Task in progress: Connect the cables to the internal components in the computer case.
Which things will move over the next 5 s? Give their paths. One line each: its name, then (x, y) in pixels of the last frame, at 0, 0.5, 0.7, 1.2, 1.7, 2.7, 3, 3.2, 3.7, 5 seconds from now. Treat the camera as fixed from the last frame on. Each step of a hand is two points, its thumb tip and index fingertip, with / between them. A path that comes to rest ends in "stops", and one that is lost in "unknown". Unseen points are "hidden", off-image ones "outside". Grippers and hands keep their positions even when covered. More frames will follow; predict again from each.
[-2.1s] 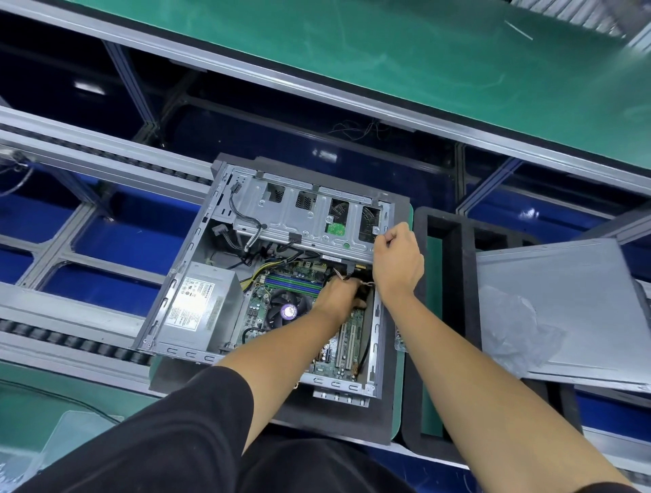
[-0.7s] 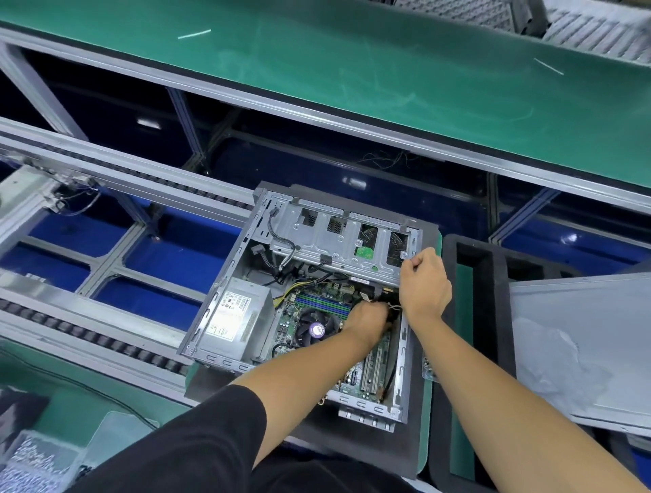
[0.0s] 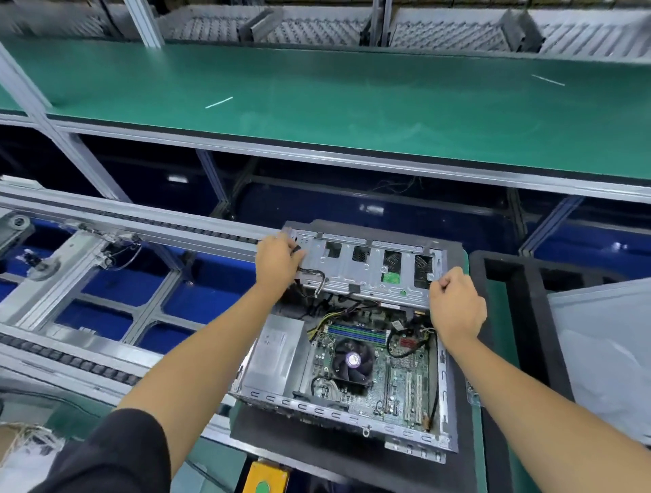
black power cable with connectors: (313, 273) (375, 297) (361, 293) (293, 296) (302, 319) (378, 340) (403, 335) (408, 336) (411, 330) (407, 323)
left hand: (303, 251)/(291, 248) (380, 291)/(387, 291) (372, 269)/(384, 274) (304, 232)/(314, 238) (323, 293)/(313, 297) (392, 322)/(385, 326) (398, 332)/(400, 342) (403, 335)/(404, 346) (404, 330)/(405, 340) (403, 322)/(395, 317)
right hand: (443, 284)/(443, 290) (446, 283)/(446, 290) (429, 286)/(425, 274) (345, 339)/(329, 306) (318, 342)/(322, 346) (368, 363)/(358, 371) (404, 341)/(397, 341) (411, 335)/(407, 340) (412, 324)/(409, 326) (411, 321)/(416, 334)

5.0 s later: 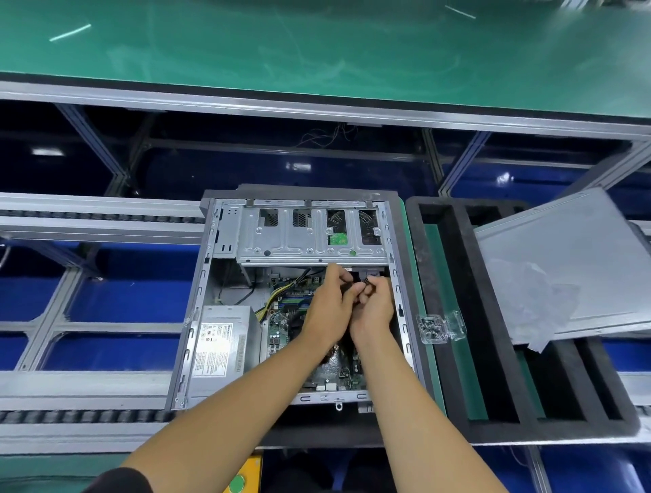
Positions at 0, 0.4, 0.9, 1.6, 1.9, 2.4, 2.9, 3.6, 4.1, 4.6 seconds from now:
black power cable with connectors: (360, 284) (337, 286) (318, 278) (320, 279) (294, 276) (323, 278) stops
left hand: (356, 284)/(349, 280) (312, 291)/(308, 290) (301, 278)/(303, 286) (293, 285)/(298, 282) (270, 285)/(280, 293) (301, 283)/(303, 283) (296, 278)/(306, 267) (300, 278)/(309, 266) (300, 272)/(309, 256) (296, 285)/(303, 280)
right hand: (364, 281)/(372, 293) (363, 282)/(367, 286) (347, 269)/(367, 252) (356, 235)/(356, 242) (356, 236)/(355, 242) (354, 237)/(355, 243) (353, 237)/(354, 242) (352, 239)/(354, 243) stops

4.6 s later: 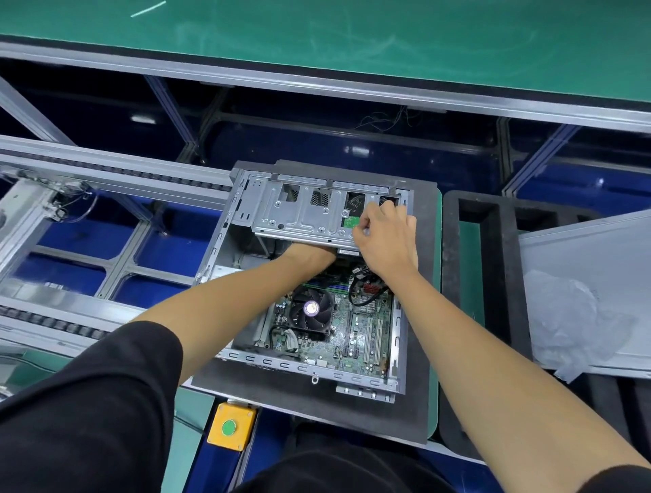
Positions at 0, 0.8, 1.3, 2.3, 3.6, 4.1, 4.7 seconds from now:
black power cable with connectors: (340, 262) (333, 262) (333, 262) (323, 259) (341, 256) (331, 270) (313, 267)
left hand: (308, 261)/(317, 258) (313, 250)/(318, 239) (328, 243)/(319, 240) (303, 252)/(298, 260) (305, 253)/(317, 243) (305, 278)/(314, 269) (58, 371)/(68, 361)
right hand: (362, 226)/(366, 228) (360, 226)/(366, 227) (360, 226)/(366, 228) (359, 265)/(365, 246) (351, 283)/(362, 254) (353, 286)/(361, 253) (160, 329)/(166, 310)

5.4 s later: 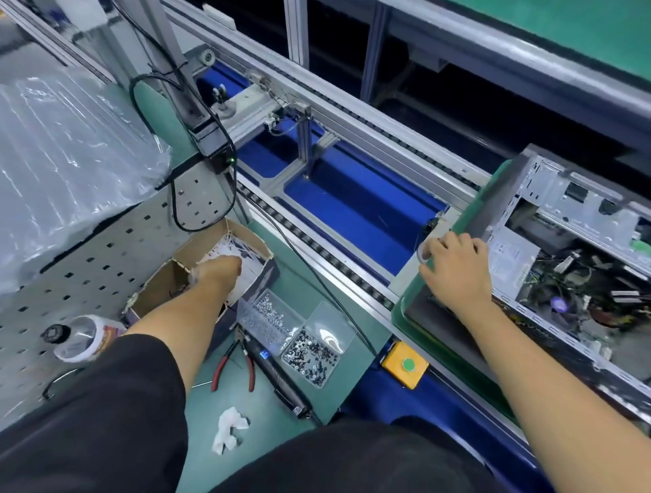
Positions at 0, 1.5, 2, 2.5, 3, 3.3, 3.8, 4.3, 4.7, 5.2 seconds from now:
black power cable with connectors: (584, 270) hidden (593, 262) (569, 261) (573, 258) (570, 259) (560, 258) (562, 255) (565, 253) (573, 253)
white zip tie: hidden (634, 262) (564, 250) hidden hidden hidden hidden hidden hidden (562, 255)
left hand: (228, 275)/(234, 274) (614, 261)/(612, 255) (559, 249)/(557, 249) (537, 255)/(539, 248) (530, 241)/(534, 247) (535, 245)/(529, 254) (538, 252)/(529, 260) (537, 253)/(536, 262) (544, 243)/(545, 243) (551, 242)/(549, 246)
right hand: (429, 263)/(434, 257) (650, 268)/(650, 274) (571, 288)/(564, 281) (568, 276)/(548, 272) (571, 292)/(570, 277) (573, 282)/(569, 275) (569, 283)/(549, 273) (579, 276)/(559, 270) (578, 271)/(562, 273) (574, 273)/(566, 273)

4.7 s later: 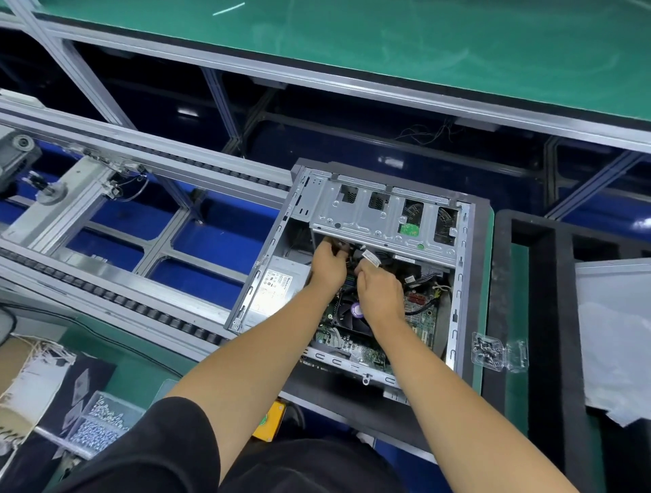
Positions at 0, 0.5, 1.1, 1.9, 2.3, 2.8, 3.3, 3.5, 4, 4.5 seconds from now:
black power cable with connectors: (355, 256) (358, 255) (356, 262) (349, 270) stops
left hand: (342, 250)/(342, 250) (341, 249)/(340, 253) (343, 252)/(341, 256) (341, 255)/(342, 259) stops
right hand: (368, 271)/(360, 276) (367, 273)/(359, 276) (364, 268)/(360, 278) (354, 264)/(352, 266) (353, 263)/(354, 264) (355, 263)/(355, 263) (354, 263)/(356, 260) (353, 264)/(355, 260) (357, 266)/(353, 262) (359, 265)/(355, 266)

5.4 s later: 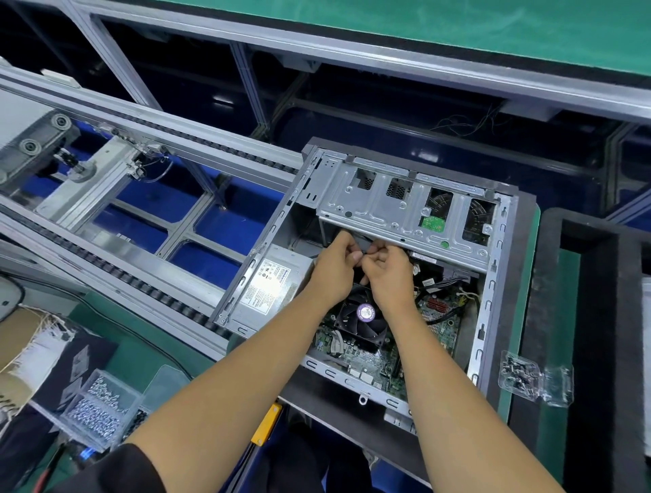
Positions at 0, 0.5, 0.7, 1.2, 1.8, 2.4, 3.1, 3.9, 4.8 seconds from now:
black power cable with connectors: (359, 266) (360, 266) (360, 266) (359, 264) (364, 260) (382, 254) (384, 257) (373, 255) (383, 254)
white zip tie: (363, 254) (365, 254) (364, 251) (360, 256) (366, 254) (383, 267) (382, 271) (364, 272) (375, 267)
right hand: (365, 260)/(367, 256) (362, 255)/(368, 256) (364, 257)/(366, 255) (366, 260)/(358, 263) (375, 262)/(366, 259) (400, 277)/(399, 266) (409, 279)/(397, 287) (379, 274)/(367, 276) (392, 276)/(378, 277)

